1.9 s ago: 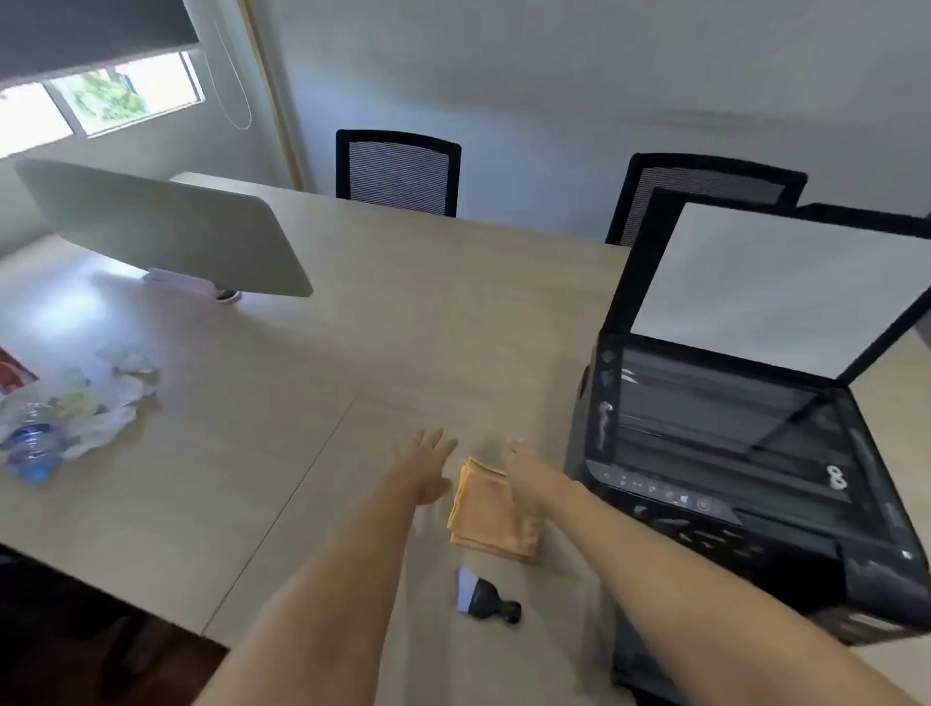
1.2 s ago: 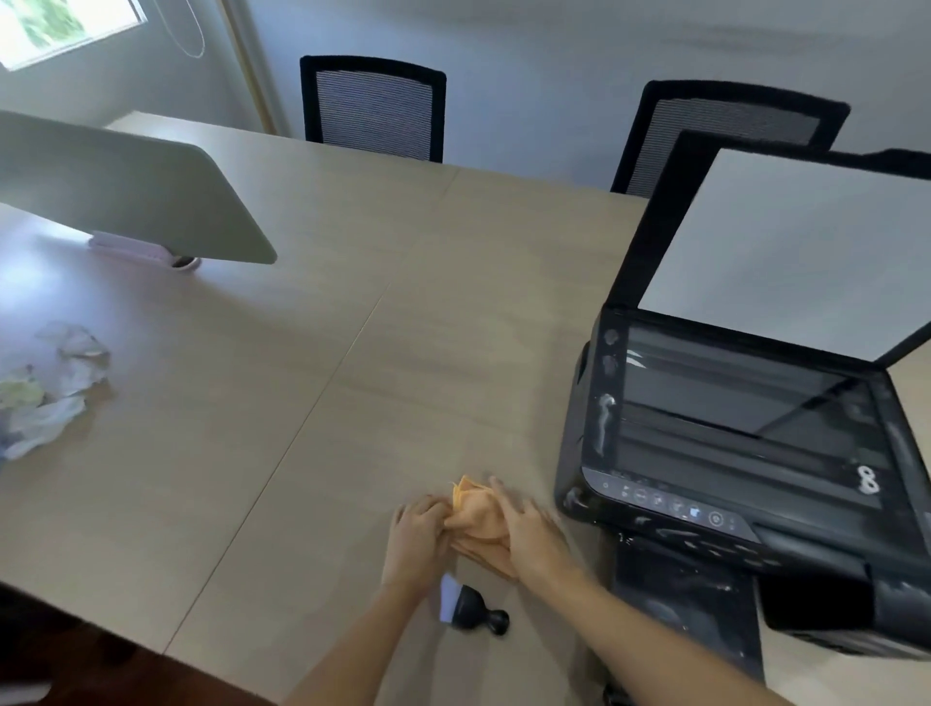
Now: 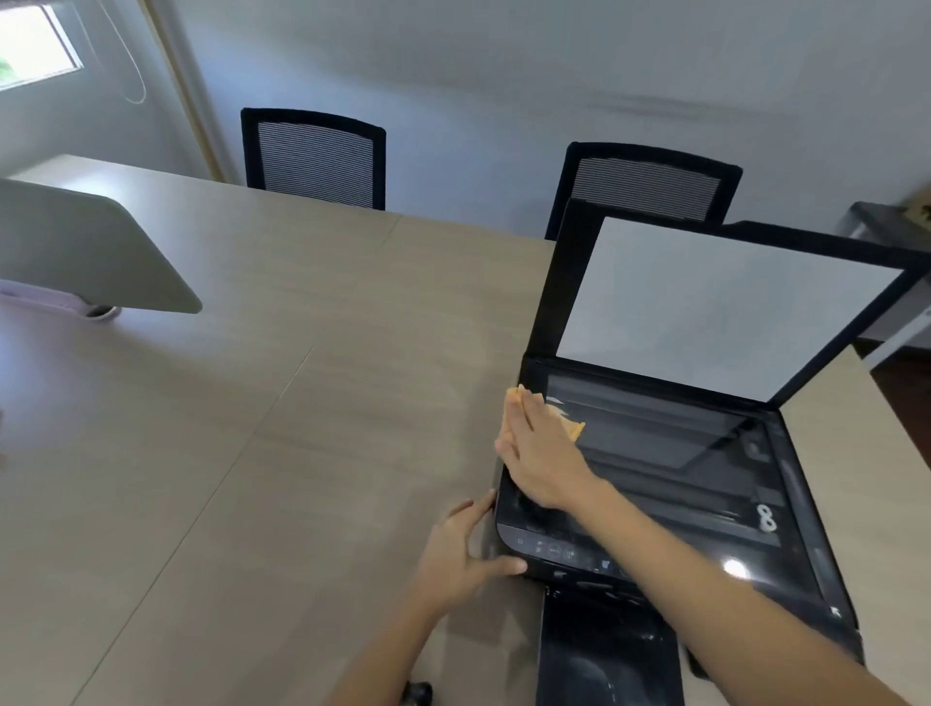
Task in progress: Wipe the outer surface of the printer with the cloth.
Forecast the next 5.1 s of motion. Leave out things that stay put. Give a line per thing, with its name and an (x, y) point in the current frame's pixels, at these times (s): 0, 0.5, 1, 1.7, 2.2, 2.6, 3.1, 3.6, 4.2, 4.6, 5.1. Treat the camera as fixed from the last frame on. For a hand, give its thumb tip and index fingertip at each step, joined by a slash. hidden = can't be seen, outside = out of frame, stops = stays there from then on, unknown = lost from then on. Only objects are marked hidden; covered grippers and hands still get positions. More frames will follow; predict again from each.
orange cloth: (547, 416) (546, 382) (536, 475) (550, 533) (599, 550) (635, 559) (708, 597) (731, 606) (805, 622) (751, 604) (856, 499)
left hand: (526, 558)/(494, 482) (530, 561)/(501, 486) (527, 560)/(505, 495) (518, 565)/(503, 499) (515, 561)/(501, 495) (511, 561)/(496, 494) (511, 558)/(499, 493) (511, 558)/(501, 495) (512, 559)/(501, 497) (560, 574)/(492, 478) (645, 569)/(513, 483)
right hand: (505, 431)/(519, 389) (518, 382)/(532, 358) (505, 487)/(513, 437) (533, 552)/(506, 511) (582, 575)/(552, 533) (617, 589)/(585, 537) (685, 635)/(654, 564) (713, 630)/(680, 579) (729, 625)/(697, 605) (724, 651)/(700, 601) (880, 473)/(853, 452)

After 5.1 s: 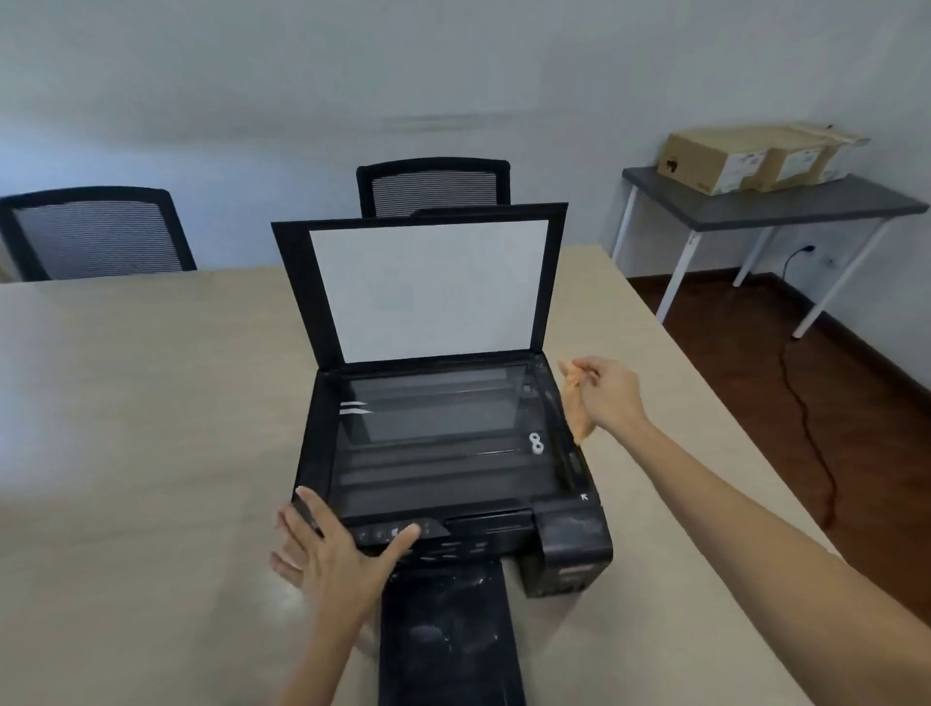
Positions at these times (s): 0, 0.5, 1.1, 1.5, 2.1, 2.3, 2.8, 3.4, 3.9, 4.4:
orange cloth: (575, 402) (548, 421) (538, 393) (568, 465) (572, 490) (569, 504) (579, 499) (529, 487) (578, 495) (409, 569)
left hand: (414, 521)/(300, 492) (417, 535)/(294, 495) (419, 536)/(297, 493) (418, 537)/(297, 494) (418, 539)/(303, 496) (417, 541)/(303, 496) (418, 540)/(301, 497) (419, 538)/(300, 499) (417, 536)/(294, 497) (370, 559)/(381, 513)
right hand: (589, 376)/(575, 366) (552, 428)/(544, 426) (541, 387)/(536, 387) (578, 475)/(562, 452) (542, 515)/(529, 491) (554, 541)/(536, 513) (558, 529)/(539, 515) (509, 526)/(488, 517) (582, 527)/(577, 492) (427, 525)/(395, 522)

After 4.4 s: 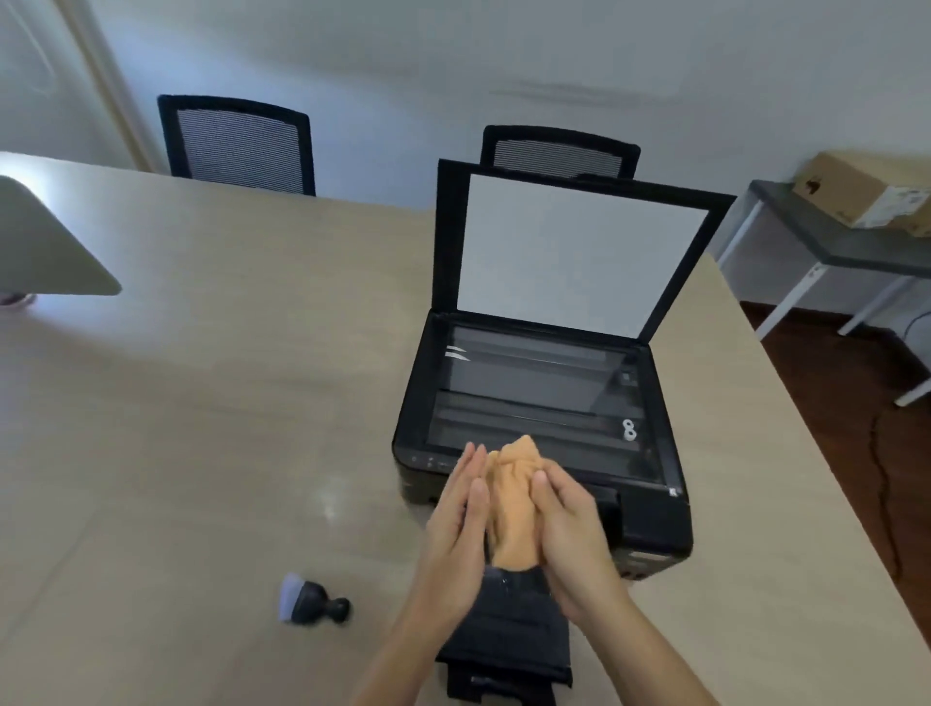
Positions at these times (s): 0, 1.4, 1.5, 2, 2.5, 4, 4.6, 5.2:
orange cloth: (514, 502) (322, 515) (364, 490) (431, 491) (458, 489) (588, 510) (608, 559) (647, 546)
left hand: (486, 482)/(497, 446) (334, 510)/(319, 513) (372, 474)/(338, 468) (382, 465)/(414, 458) (400, 479)/(412, 480) (601, 523)/(587, 515) (577, 526)/(588, 534) (602, 527)/(615, 534)
right hand: (533, 470)/(504, 459) (583, 422)/(586, 423) (643, 428)/(654, 422) (669, 435)/(653, 445) (667, 436)/(652, 438) (664, 437)/(652, 437) stops

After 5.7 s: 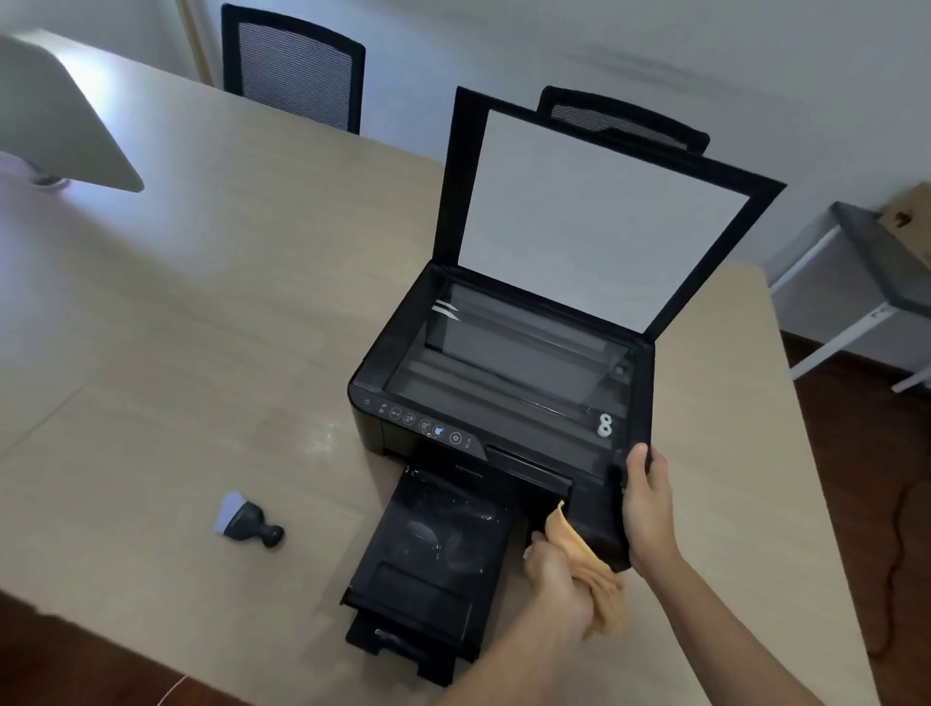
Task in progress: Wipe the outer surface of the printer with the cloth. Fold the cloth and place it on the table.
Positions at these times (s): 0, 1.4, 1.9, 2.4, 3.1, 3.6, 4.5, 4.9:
orange cloth: (586, 563) (221, 361) (230, 379) (248, 424) (204, 393) (223, 416) (293, 431) (293, 431)
small black brush with pale bristles: (247, 521) (247, 521) (247, 521) (247, 521) (247, 521) (247, 521) (246, 518) (357, 604)
left hand: (553, 526)/(572, 533) (169, 347)/(122, 330) (128, 397)/(120, 395) (197, 386)/(202, 346) (151, 352)/(195, 378) (179, 421)/(206, 399) (256, 429)/(272, 405) (323, 558)/(340, 578)
right hand: (641, 443)/(629, 442) (276, 286)/(267, 277) (297, 431)/(287, 411) (322, 440)/(327, 427) (173, 394)/(186, 392) (228, 455)/(240, 427) (248, 537)/(269, 526) (380, 584)/(385, 601)

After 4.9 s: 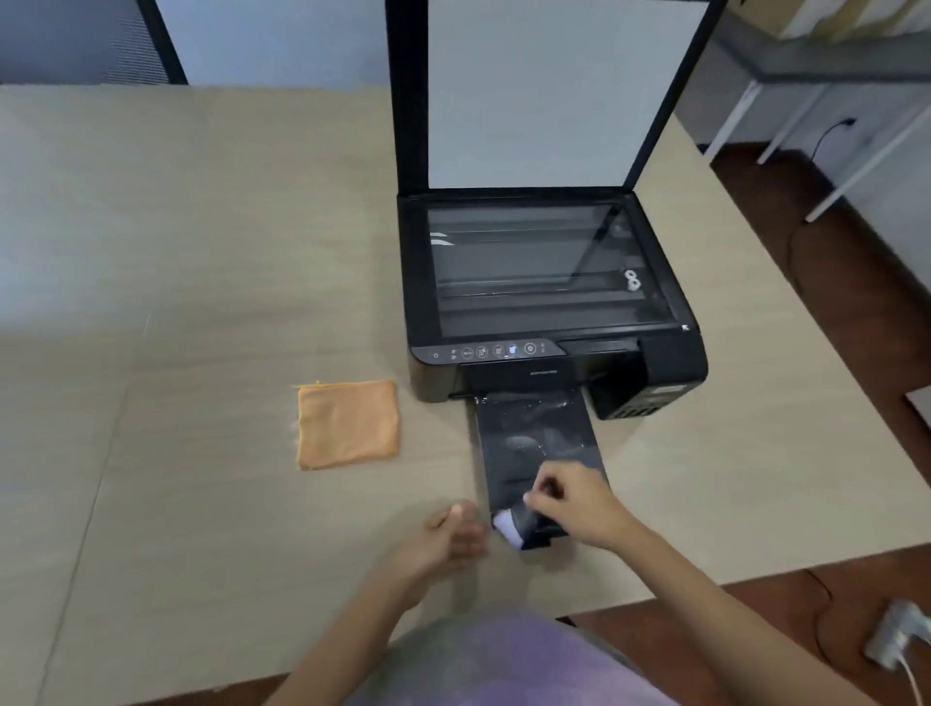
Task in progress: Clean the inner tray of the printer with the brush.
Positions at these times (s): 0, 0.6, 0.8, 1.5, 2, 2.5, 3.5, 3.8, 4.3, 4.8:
small black brush with pale bristles: (521, 520) (501, 481) (621, 458) (491, 416) (521, 404) (483, 404) (541, 409) (562, 392) (581, 404) (541, 479)
left hand: (460, 505)/(480, 512) (492, 523)/(508, 527) (492, 522)/(498, 528) (496, 519)/(506, 527) (494, 518)/(503, 525) stops
right hand: (528, 496)/(541, 505) (507, 475)/(520, 475) (625, 451)/(639, 457) (499, 417)/(509, 421) (525, 411)/(534, 419) (494, 412)/(493, 407) (552, 421)/(548, 412) (566, 397)/(569, 396) (594, 411)/(589, 414) (545, 478)/(547, 482)

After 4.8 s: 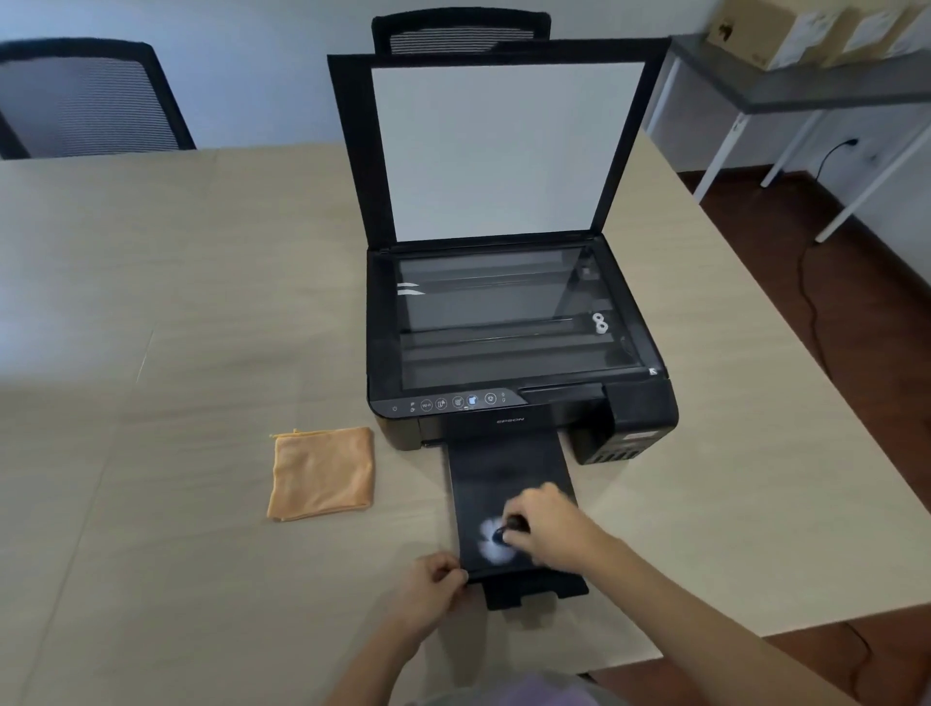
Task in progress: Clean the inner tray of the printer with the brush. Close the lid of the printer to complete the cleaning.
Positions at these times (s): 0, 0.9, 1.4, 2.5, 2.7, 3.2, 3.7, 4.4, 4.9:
small black brush with pale bristles: (505, 534) (527, 540) (585, 528) (535, 477) (506, 545) (354, 534) (319, 557) (333, 552) (333, 552)
left hand: (460, 577)/(465, 587) (459, 578)/(464, 584) (458, 576)/(462, 583) (461, 577)/(462, 584) (459, 574)/(465, 584) (336, 556)/(338, 551) (309, 581)/(301, 582) (295, 80)/(284, 97) (323, 39)/(318, 76)
right hand: (510, 532)/(513, 536) (529, 537)/(536, 544) (588, 527)/(599, 529) (541, 473)/(546, 478) (505, 523)/(516, 537) (379, 537)/(365, 537) (358, 535)/(358, 523) (718, 75)/(706, 93) (666, 62)/(643, 77)

